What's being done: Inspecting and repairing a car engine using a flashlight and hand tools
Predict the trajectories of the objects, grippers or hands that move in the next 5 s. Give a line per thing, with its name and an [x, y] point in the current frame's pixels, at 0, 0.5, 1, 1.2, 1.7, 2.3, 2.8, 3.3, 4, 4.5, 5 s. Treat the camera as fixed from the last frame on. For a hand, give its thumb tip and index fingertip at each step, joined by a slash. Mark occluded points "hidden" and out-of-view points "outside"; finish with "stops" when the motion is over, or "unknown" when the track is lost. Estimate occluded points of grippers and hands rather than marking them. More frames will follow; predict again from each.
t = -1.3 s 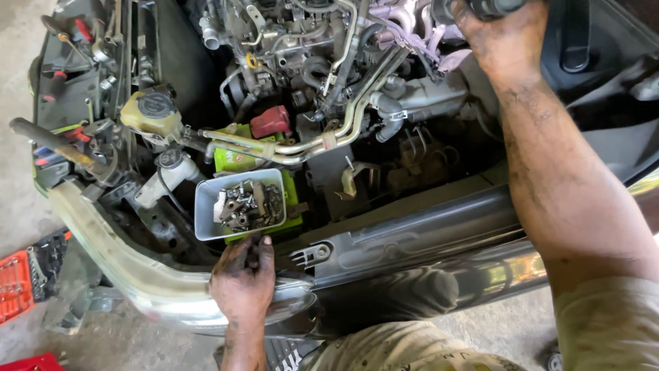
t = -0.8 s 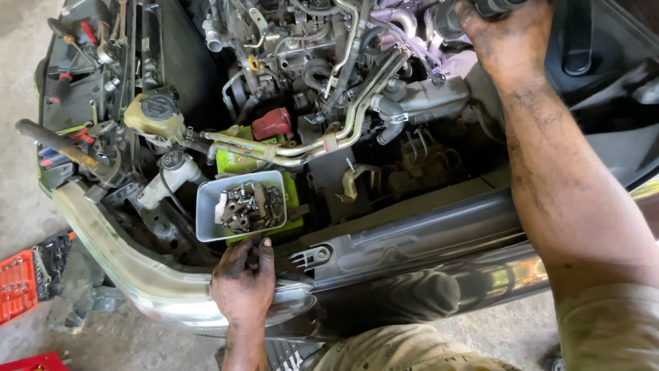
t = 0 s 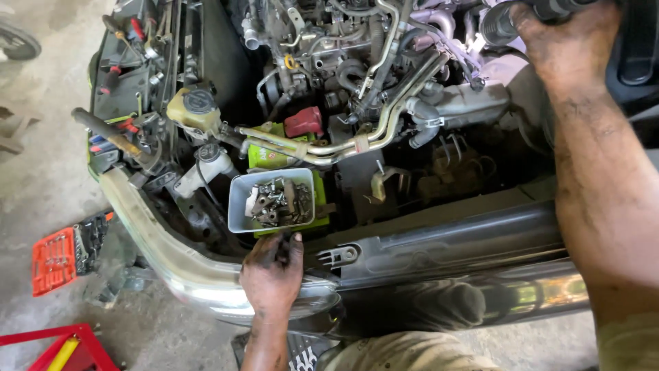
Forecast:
black flashlight: [527, 14] [541, 6] [543, 8] outside [545, 2] [543, 2] [540, 3] [543, 1] [554, 1] [530, 5] [536, 4]

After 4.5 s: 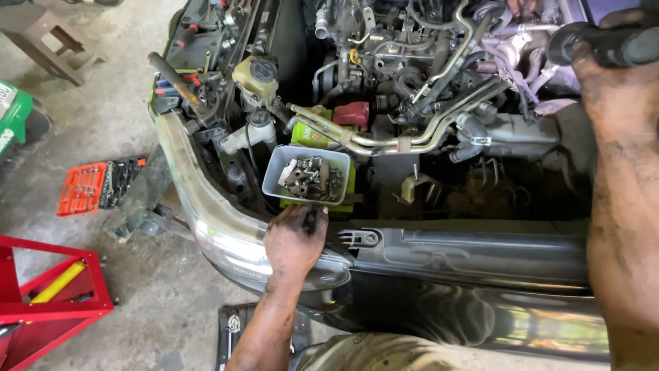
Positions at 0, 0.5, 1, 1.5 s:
black flashlight: [605, 45] [611, 46] [624, 46] [624, 47]
right hand: [586, 46]/[607, 24] [586, 43]/[609, 27] [592, 41]/[612, 43] [594, 37]/[631, 30]

